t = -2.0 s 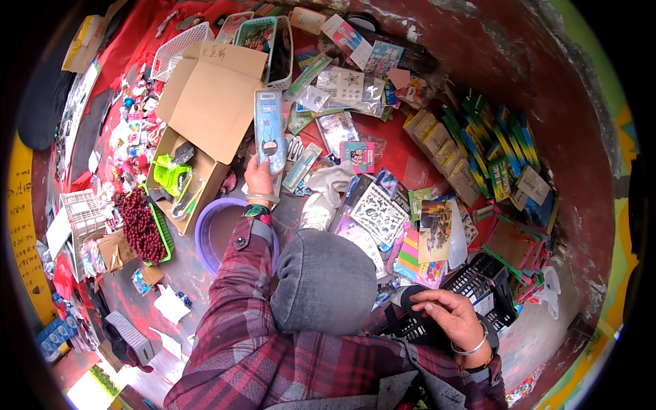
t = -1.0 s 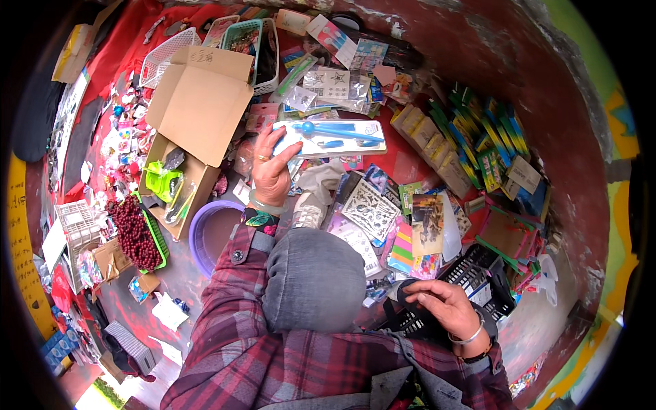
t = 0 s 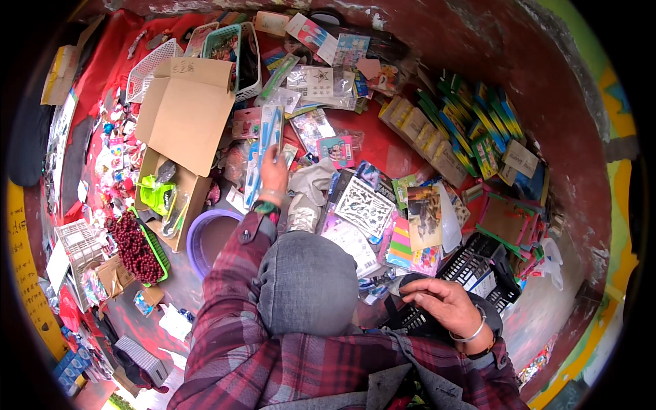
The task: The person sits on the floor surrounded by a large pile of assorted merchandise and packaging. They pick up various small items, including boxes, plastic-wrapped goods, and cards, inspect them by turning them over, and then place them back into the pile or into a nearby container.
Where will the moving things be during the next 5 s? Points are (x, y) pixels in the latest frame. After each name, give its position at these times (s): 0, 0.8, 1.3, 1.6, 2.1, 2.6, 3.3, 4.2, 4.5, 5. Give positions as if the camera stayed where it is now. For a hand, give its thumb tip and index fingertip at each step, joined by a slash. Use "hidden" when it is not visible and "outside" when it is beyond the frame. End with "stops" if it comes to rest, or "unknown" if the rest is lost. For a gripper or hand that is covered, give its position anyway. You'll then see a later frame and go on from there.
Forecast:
small colorful toy box: (313, 130) (326, 132) (340, 154) (415, 208) (484, 293) (470, 289) (459, 285) (444, 290) stops
clear bag of red and blue toy pieces: hidden hidden hidden hidden hidden hidden hidden (470, 234) (476, 240) (485, 260)
left hand: (280, 154)/(274, 146) (319, 136)/(326, 137) (325, 173)/(325, 147) (365, 207)/(385, 177) (440, 292)/(462, 195) (439, 267)/(444, 249) (435, 288)/(447, 281) (427, 230)/(427, 233) (430, 236)/(428, 237) (445, 252)/(445, 246)
right hand: (416, 299)/(407, 291) (420, 299)/(409, 291) (421, 299)/(412, 285) (449, 249)/(479, 201) (502, 299)/(505, 282) (508, 290)/(495, 277) (502, 263)/(482, 258) (491, 253)/(475, 254) (493, 253)/(473, 249) (493, 252)/(477, 247)

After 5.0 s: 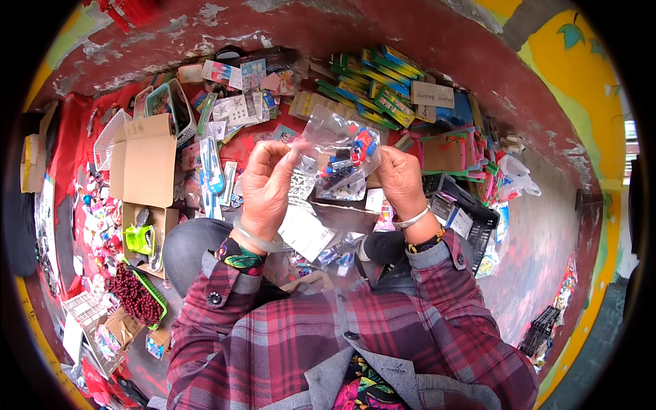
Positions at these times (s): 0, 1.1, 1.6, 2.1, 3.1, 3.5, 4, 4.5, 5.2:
small colorful toy box: (346, 203) (350, 199) (347, 188) (333, 190) (347, 193) (353, 190) (356, 192) (335, 205) (331, 204)
clear bag of red and blue toy pieces: (341, 150) (346, 201) (351, 193) hidden hidden hidden hidden hidden hidden
left hand: (295, 154)/(293, 150) (319, 206)/(327, 205) (331, 206)/(342, 178) (350, 234)/(347, 219) (328, 170)/(330, 152) (327, 168)/(340, 157) (343, 181)/(347, 161) (330, 175)/(327, 160) (330, 179)/(321, 162)
right hand: (371, 152)/(365, 159) (356, 157)/(353, 171) (370, 145)/(370, 161) (348, 165)/(350, 175) (376, 147)/(372, 147) (385, 138)/(376, 142) (387, 138)/(376, 141) (376, 166)/(354, 159) (362, 180)/(347, 163)

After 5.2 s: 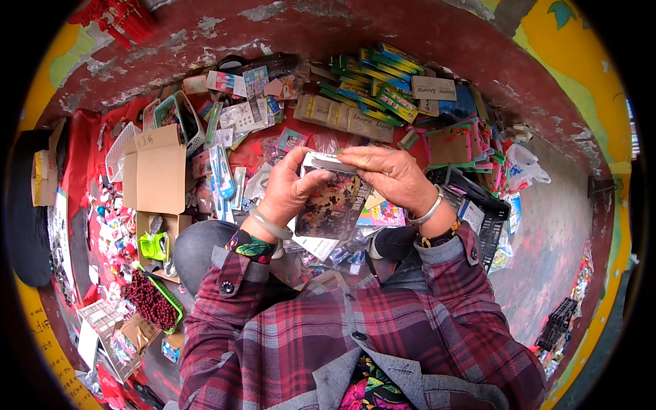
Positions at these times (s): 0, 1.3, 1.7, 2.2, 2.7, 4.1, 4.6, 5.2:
small colorful toy box: (332, 199) (333, 204) (332, 213) (322, 200) (340, 241) hidden hidden hidden
left hand: (330, 174)/(321, 159) (328, 173)/(323, 156) (325, 169)/(325, 159) (291, 145)/(303, 155) (314, 180)/(331, 195) (311, 158)/(317, 170) (270, 131)/(276, 132) (247, 126)/(252, 124)
right hand: (361, 173)/(344, 158) (367, 170)/(350, 160) (347, 173)/(336, 167) (326, 189)/(332, 145) (354, 192)/(348, 194) (473, 127)/(462, 117) (353, 226)/(340, 227) (366, 207)/(354, 210)

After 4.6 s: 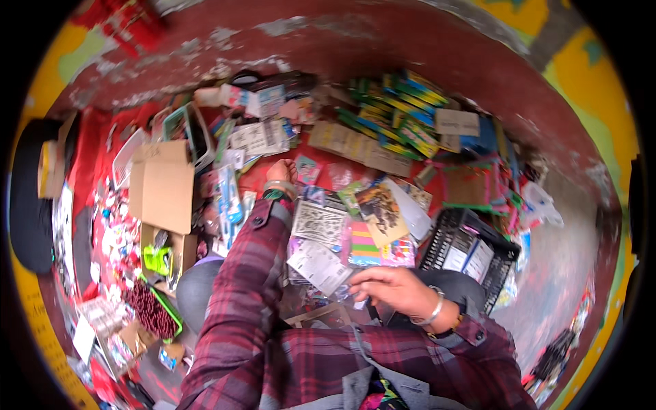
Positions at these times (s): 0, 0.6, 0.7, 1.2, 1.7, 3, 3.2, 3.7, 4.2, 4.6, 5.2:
bunch of white sticker sheets: (258, 137) (261, 140) (260, 138) (293, 158) (254, 158) hidden hidden hidden hidden hidden hidden
long yellow and blue packet: hidden hidden hidden (265, 175) (237, 146) (405, 180) (407, 162) (327, 200) (335, 207) stops
black plastic bag: hidden hidden hidden hidden hidden (317, 195) (330, 213) (359, 268) (365, 285) (365, 283) (360, 284)
long pastel sticker sheet with blue header: (270, 101) (270, 101) (277, 95) (308, 117) (286, 173) stops
left hand: (289, 158)/(295, 159) (265, 146)/(271, 144) (266, 144)/(268, 142) (298, 168)/(296, 164) (265, 184)/(264, 178) (331, 244)/(338, 240) (344, 251)/(347, 248) (344, 214)/(352, 198) (369, 236)/(375, 216) (371, 229)/(369, 212) (346, 200)/(347, 186)
right hand: (366, 286)/(353, 283) (382, 265)/(369, 266) (383, 265)/(370, 264) (382, 269)/(368, 270) (382, 266)/(368, 264) (441, 226)/(437, 219) (441, 221)/(440, 208) (389, 263)/(388, 241) (394, 248)/(390, 226) (385, 249)/(383, 226) (383, 252)/(382, 224)

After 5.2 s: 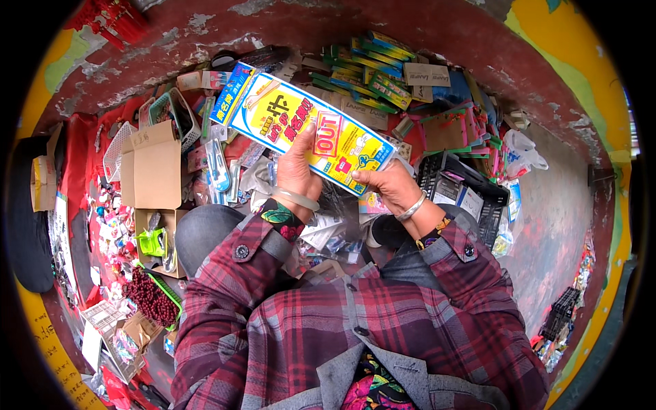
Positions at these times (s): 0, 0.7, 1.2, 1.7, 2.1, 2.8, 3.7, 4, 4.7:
long yellow and blue packet: (302, 129) (389, 103) (415, 113) (358, 173) (340, 190) (334, 181) stops
black plastic bag: (338, 210) (332, 190) (327, 176) (221, 134) (157, 273) hidden hidden hidden hidden
long pastel sticker sheet with blue header: (262, 135) (262, 135) (262, 135) (262, 135) (262, 135) (262, 135) (252, 128) (284, 127) (312, 114)
left hand: (312, 127)/(313, 119) (320, 139)/(317, 131) (316, 212)/(326, 192) (171, 141)/(172, 129) (150, 308)/(149, 305) (212, 188)/(219, 188) (222, 144)/(222, 150) (217, 143)/(220, 149) (240, 126)/(257, 115)
right hand: (355, 174)/(351, 150) (411, 143)/(411, 136) (435, 145)/(435, 139) (379, 188)/(380, 184) (366, 195)/(370, 180) (329, 210)/(324, 202) (349, 150)/(362, 128) (359, 133)/(350, 110) (380, 133)/(364, 121)

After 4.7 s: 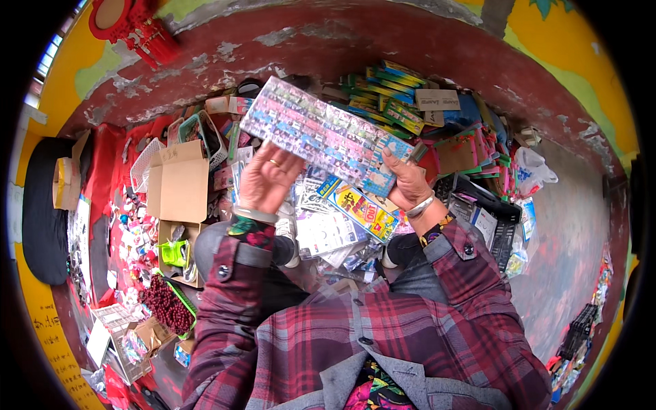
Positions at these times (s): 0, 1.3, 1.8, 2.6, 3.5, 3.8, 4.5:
long pastel sticker sheet with blue header: (328, 136) (316, 147) (388, 195) (362, 177) (340, 226) stops
small blue and orange plastic packet: (282, 125) (282, 125) (282, 125) (282, 125) (282, 125) (287, 121) (264, 113)
left hand: (266, 144)/(280, 136) (258, 140)/(274, 124) (352, 178)/(384, 179) (340, 177)/(359, 170) (273, 166)/(277, 174) (297, 149)/(284, 146) (260, 135)/(258, 130)
right hand: (386, 151)/(373, 142) (381, 151)/(367, 152) (372, 167)/(357, 174) (363, 172)/(361, 165) (356, 210)/(351, 198) (350, 227)/(343, 217) (369, 207)/(358, 210)

